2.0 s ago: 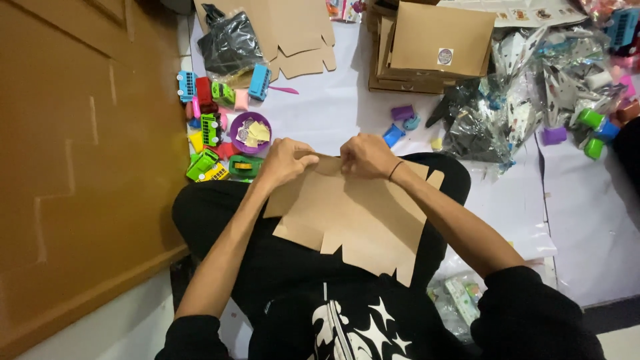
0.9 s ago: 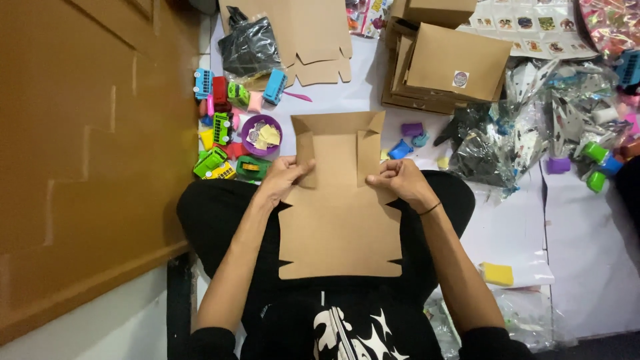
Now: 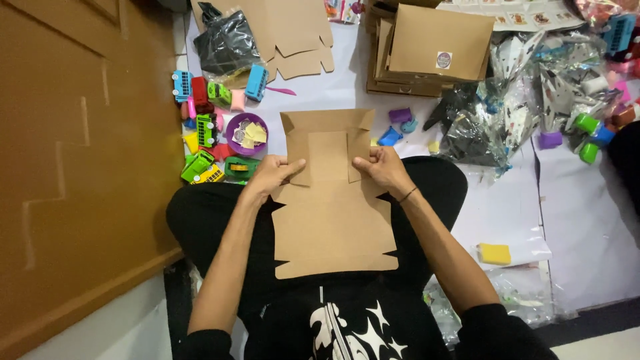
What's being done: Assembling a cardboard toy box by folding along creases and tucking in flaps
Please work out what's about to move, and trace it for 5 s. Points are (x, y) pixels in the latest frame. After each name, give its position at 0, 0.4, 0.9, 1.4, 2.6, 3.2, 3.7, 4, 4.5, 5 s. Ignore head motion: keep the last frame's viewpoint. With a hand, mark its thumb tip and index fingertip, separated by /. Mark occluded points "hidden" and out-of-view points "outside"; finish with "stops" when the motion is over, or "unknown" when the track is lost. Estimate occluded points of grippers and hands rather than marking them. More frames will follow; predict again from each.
brown cardboard box blank: (331, 194) (331, 196) (333, 199) (335, 197) (328, 216) stops
left hand: (306, 164)/(301, 173) (303, 167)/(299, 172) (304, 171)/(301, 177) (294, 159)/(292, 144) (305, 164)/(303, 161) (303, 160)/(300, 164) (304, 167)/(298, 163) (300, 165)/(297, 164) (303, 167)/(299, 165) (307, 170)/(303, 167)
right hand: (352, 163)/(357, 166) (355, 166)/(360, 168) (358, 172)/(364, 175) (374, 167)/(368, 173) (315, 160)/(319, 147) (307, 165)/(307, 158) (309, 164)/(307, 159) stops

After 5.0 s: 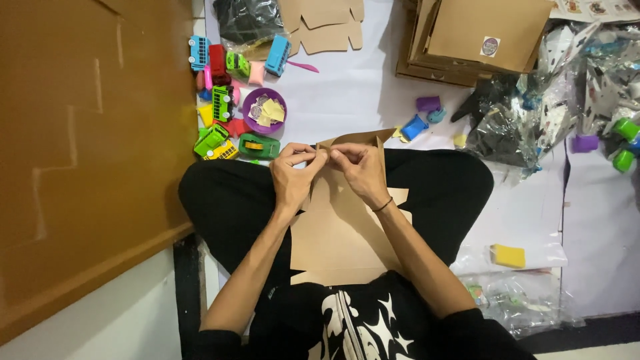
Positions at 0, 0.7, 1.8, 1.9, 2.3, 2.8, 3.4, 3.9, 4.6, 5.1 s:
brown cardboard box blank: (346, 208) (352, 206) (362, 205) stops
right hand: (331, 152)/(325, 148) (327, 154)/(328, 152) (329, 153)/(329, 148) (330, 153)/(329, 149) (328, 156)/(329, 152) (329, 155)/(327, 154) (324, 163)/(322, 161) (321, 160)/(320, 156) (320, 157)/(319, 152) (334, 142)/(323, 110)

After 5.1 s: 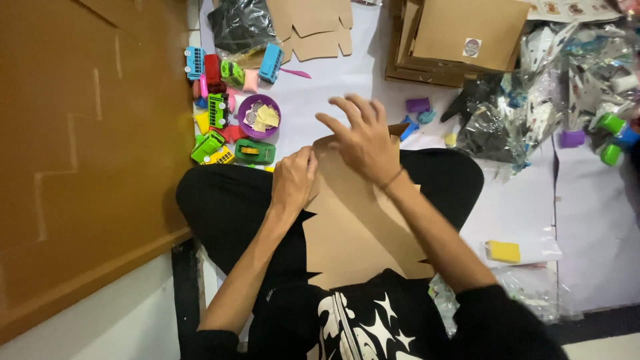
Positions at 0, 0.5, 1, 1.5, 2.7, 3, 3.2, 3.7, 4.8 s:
brown cardboard box blank: (358, 206) (347, 202) (346, 202) (343, 204) (342, 200) (344, 202) (344, 204) (346, 207) (339, 209)
left hand: (311, 154)/(313, 152) (306, 143)/(310, 141) (308, 150)/(309, 141) (303, 148)/(305, 146) (375, 122)/(361, 127) (358, 129)/(357, 127) (349, 133)/(347, 130) (357, 150)/(356, 143) (360, 147)/(356, 143)
right hand: (329, 144)/(317, 114) (334, 131)/(339, 135) (328, 128)/(318, 133) (324, 131)/(312, 127) (374, 152)/(369, 138) (373, 158)/(365, 144) (376, 160)/(369, 145) (383, 155)/(374, 145) (364, 145)/(365, 146)

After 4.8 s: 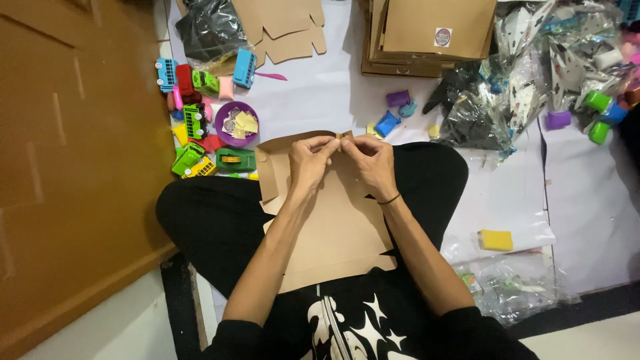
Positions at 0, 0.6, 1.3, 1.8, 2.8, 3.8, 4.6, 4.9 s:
brown cardboard box blank: (320, 208) (319, 207) (317, 207) (316, 207) (316, 207) (316, 205) (320, 195) (325, 195)
left hand: (338, 143)/(335, 140) (339, 141)/(333, 139) (336, 145)/(334, 141) (340, 145)/(337, 145) (337, 144)/(338, 141) (335, 140)/(339, 140) (266, 145)/(269, 136) (277, 152)/(265, 128)
right hand: (341, 141)/(343, 142) (342, 139)/(342, 139) (341, 137)/(341, 141) (342, 139)/(342, 143) (333, 149)/(344, 134) (338, 132)/(341, 130) (358, 123)/(358, 114) (361, 122)/(357, 123)

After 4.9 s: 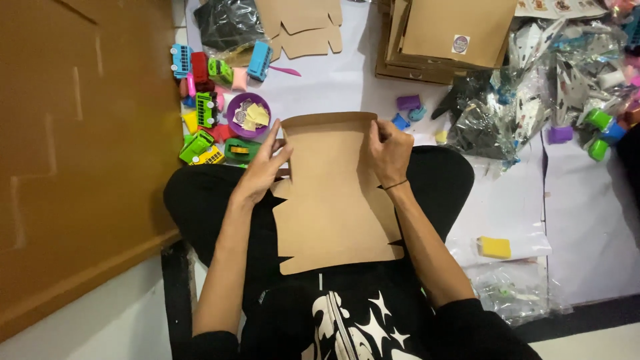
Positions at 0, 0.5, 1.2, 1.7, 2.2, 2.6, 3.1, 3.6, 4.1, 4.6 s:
brown cardboard box blank: (334, 192) (329, 194) (331, 191) (328, 180) (324, 178) (328, 171) (326, 166) (325, 166) (326, 167) (324, 135)
left hand: (289, 147)/(276, 123) (283, 144)/(281, 115) (285, 130)/(283, 142) (287, 122)/(279, 117) (278, 120)/(282, 131) (277, 113)/(281, 128) (276, 108)/(280, 123) (279, 109)/(282, 121) (278, 111)/(283, 125) (288, 88)/(286, 95)
right hand: (375, 122)/(371, 122) (366, 128)/(359, 102) (371, 124)/(366, 108) (368, 117)/(365, 111) (367, 119)/(369, 130) (367, 110)/(367, 125) (360, 107)/(365, 126) (363, 107)/(368, 116) (359, 105)/(366, 120) (353, 74)/(355, 97)

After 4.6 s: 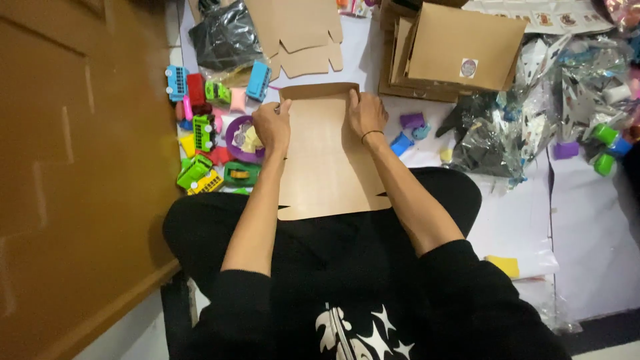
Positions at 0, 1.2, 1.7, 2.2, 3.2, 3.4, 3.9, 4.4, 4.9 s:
brown cardboard box blank: (325, 150) (316, 129) (321, 127) (324, 131) (324, 129) (323, 129) (321, 129) (318, 134) (322, 126)
left hand: (288, 104)/(286, 111) (345, 147)/(346, 129) (339, 143)/(347, 127) (304, 146)/(282, 135) (296, 138)/(299, 137) (290, 137)/(294, 137) (297, 145)/(295, 133) (286, 133)/(282, 129) (299, 192)/(293, 172)
right hand: (353, 89)/(356, 111) (353, 127)/(372, 119) (345, 127)/(347, 124) (352, 131)/(356, 124) (352, 129)/(354, 125) (350, 130)/(348, 127) (344, 133)/(349, 121) (346, 142)/(348, 126) (361, 184)/(355, 172)

